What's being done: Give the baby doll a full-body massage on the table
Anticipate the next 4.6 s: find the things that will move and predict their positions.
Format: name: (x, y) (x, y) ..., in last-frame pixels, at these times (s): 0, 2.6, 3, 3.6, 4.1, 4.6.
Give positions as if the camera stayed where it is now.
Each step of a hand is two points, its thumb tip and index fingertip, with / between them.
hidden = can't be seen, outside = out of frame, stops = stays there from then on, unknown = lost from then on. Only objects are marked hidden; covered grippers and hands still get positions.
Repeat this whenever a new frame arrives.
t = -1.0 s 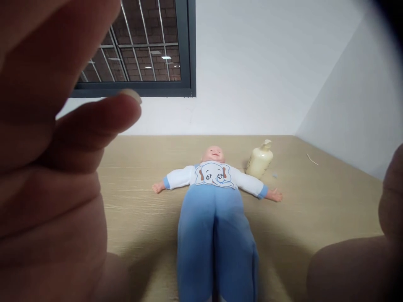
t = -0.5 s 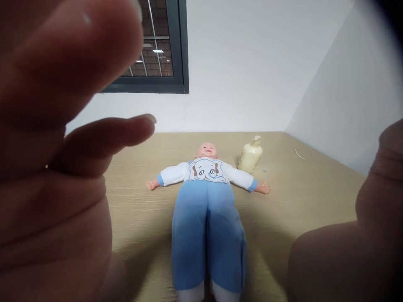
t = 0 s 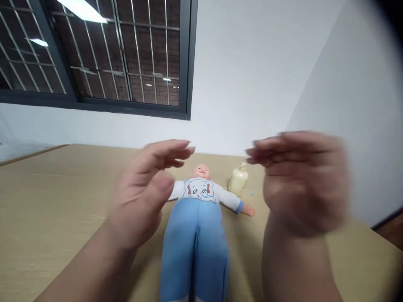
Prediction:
baby doll in blue overalls: (198, 214) (188, 213) (191, 214) (193, 218) stops
right hand: (293, 157)/(269, 141) (206, 190)/(204, 185) (204, 191)/(205, 188) (207, 191)/(214, 202) (210, 198)/(212, 200) (212, 197)/(211, 199)

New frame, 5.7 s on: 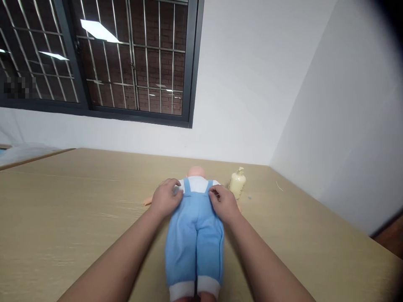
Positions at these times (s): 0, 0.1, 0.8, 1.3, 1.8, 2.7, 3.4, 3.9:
baby doll in blue overalls: (196, 216) (196, 216) (198, 222) (198, 221) (197, 221) (197, 224) stops
left hand: (181, 191)/(181, 187) (188, 193)/(189, 191) (197, 201)/(195, 204) (197, 200)/(194, 207) (197, 200)/(196, 200) (197, 199)/(197, 203) (198, 200)/(199, 195) (198, 199)/(199, 194)
right hand: (212, 194)/(210, 192) (207, 196)/(203, 192) (203, 201)/(204, 204) (203, 200)/(203, 204) (203, 200)/(201, 200) (203, 198)/(203, 202) (202, 199)/(202, 191) (201, 199)/(200, 192)

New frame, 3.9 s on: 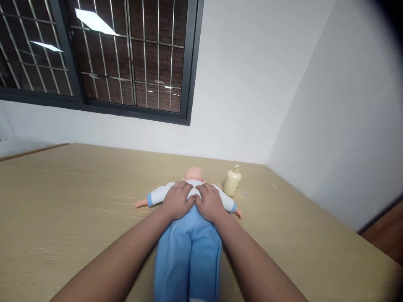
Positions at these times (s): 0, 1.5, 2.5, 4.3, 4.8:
baby doll in blue overalls: (191, 220) (194, 229) (195, 216) hidden hidden

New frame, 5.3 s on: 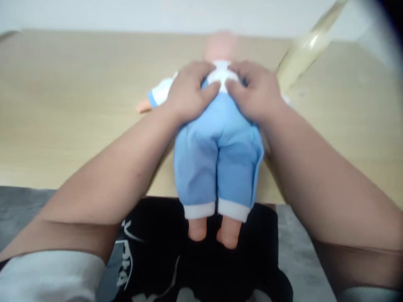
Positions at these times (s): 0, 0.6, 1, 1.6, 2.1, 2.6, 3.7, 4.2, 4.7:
baby doll in blue overalls: (220, 128) (217, 126) (216, 124) (218, 127) (213, 108) (218, 112) stops
left hand: (219, 68)/(217, 55) (219, 70)/(216, 54) (217, 77)/(211, 44) (220, 93)/(212, 70) (224, 92)/(215, 70) stops
right hand: (230, 75)/(228, 61) (228, 68)/(226, 53) (221, 90)/(226, 40) (231, 78)/(232, 53) (208, 134)/(202, 137) (215, 147)/(202, 142) (204, 163)/(202, 163) (205, 152)/(209, 157) (199, 171)/(199, 174)

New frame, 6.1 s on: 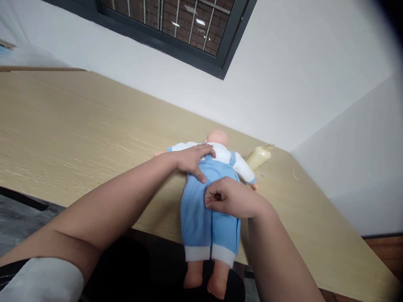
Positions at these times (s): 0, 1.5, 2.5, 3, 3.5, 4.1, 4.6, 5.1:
right hand: (212, 206)/(211, 209) (224, 183)/(222, 185) (233, 171)/(233, 172) (241, 172)/(241, 175) (239, 207)/(238, 213) (241, 213)/(240, 218) (249, 215)/(247, 219) (243, 213)/(240, 215)

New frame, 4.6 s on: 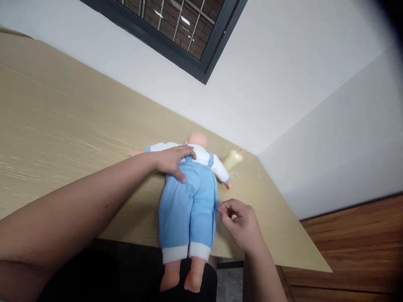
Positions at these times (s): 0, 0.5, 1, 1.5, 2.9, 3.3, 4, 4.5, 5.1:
left hand: (185, 183)/(194, 160) (185, 183)/(195, 160) (185, 183)/(195, 160) (185, 183)/(195, 160) (186, 182)/(195, 159) (186, 182)/(195, 160) (186, 182)/(195, 159) (185, 181)/(195, 160) (191, 174)/(195, 159)
right hand: (223, 212)/(222, 216) (219, 210)/(216, 213) (227, 207)/(226, 210) (220, 183)/(220, 186) (244, 177)/(244, 182) (240, 174)/(239, 177) (237, 181)/(237, 173) (239, 181)/(239, 171) (259, 171)/(257, 168)

